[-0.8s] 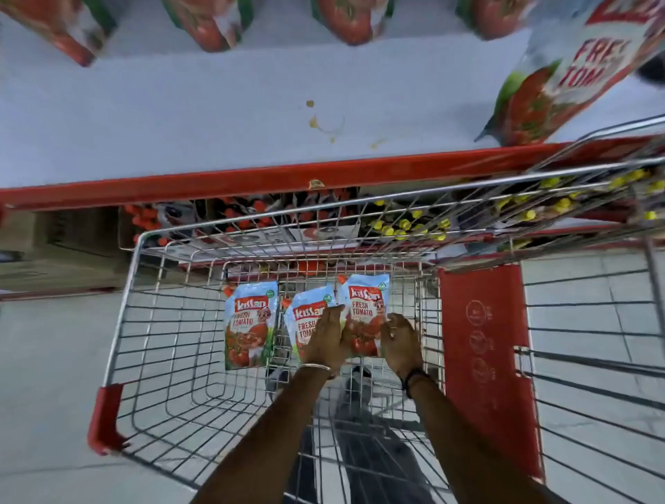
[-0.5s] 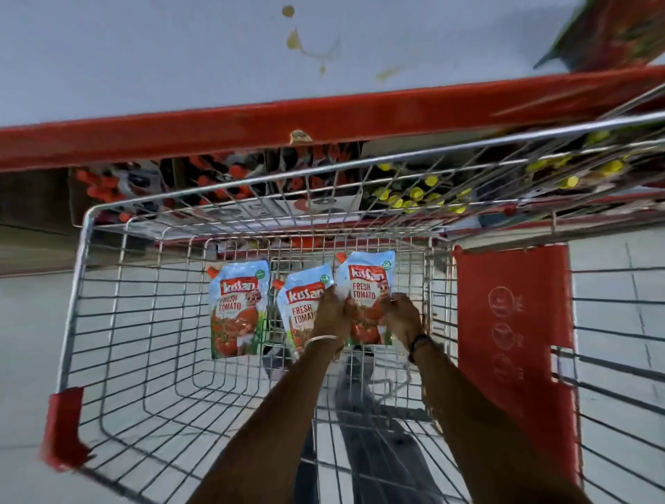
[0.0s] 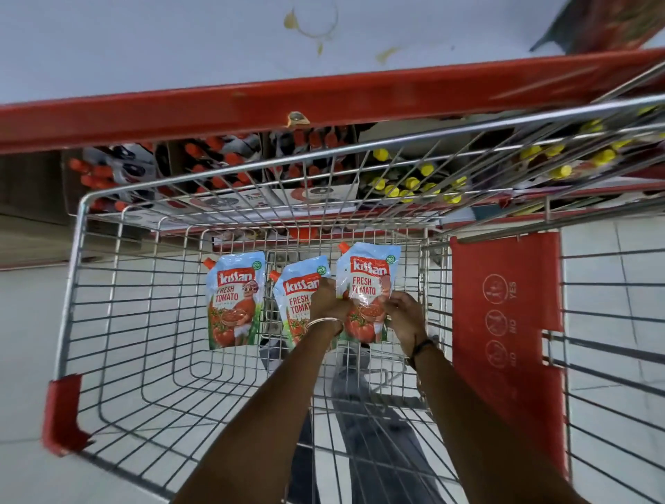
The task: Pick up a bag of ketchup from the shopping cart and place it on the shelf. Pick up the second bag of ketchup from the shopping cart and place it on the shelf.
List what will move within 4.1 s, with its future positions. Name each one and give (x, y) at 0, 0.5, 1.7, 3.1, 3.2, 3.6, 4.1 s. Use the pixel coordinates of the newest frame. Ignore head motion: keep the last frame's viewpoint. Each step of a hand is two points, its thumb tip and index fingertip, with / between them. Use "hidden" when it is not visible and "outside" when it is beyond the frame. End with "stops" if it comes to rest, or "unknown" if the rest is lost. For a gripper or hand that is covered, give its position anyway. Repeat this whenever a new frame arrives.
Kissan tomato ketchup pouch: (367, 291) (363, 275) outside outside stops
Kissan tomato ketchup pouch: (301, 299) (301, 299) (301, 299) (303, 308) (305, 307) (306, 308) (243, 267)
left hand: (357, 304)/(340, 287) (339, 305)/(320, 281) outside (295, 319)/(287, 308) (297, 317)/(292, 312) (293, 322)/(289, 318) (201, 310)/(171, 307)
right hand: (377, 300)/(378, 300) (385, 301)/(388, 295) outside (314, 308)/(313, 315) (314, 313)/(319, 314) (319, 321)/(329, 315) (255, 300)/(276, 283)

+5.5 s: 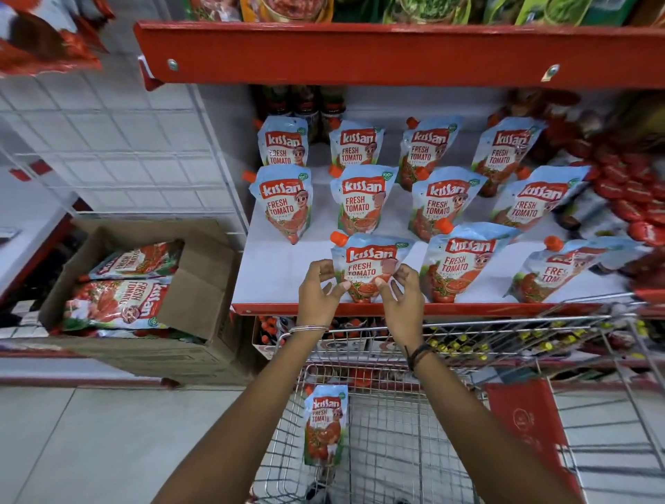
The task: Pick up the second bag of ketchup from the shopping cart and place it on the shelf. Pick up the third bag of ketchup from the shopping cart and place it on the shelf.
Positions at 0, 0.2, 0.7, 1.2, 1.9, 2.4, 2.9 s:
Kissan tomato ketchup pouch: (325, 424) (325, 424) (325, 424) (326, 425) (330, 396) (306, 307) (287, 260)
left hand: (350, 284)/(337, 268) (326, 298)/(319, 284) (308, 414)/(311, 412) (315, 426)/(309, 430) (307, 412)/(307, 402) (274, 325)/(268, 319) (258, 272)/(250, 264)
right hand: (379, 279)/(391, 268) (382, 300)/(396, 284) (344, 408)/(347, 403) (333, 426)/(338, 430) (339, 403)/(346, 396) (314, 320)/(326, 310) (298, 264)/(310, 259)

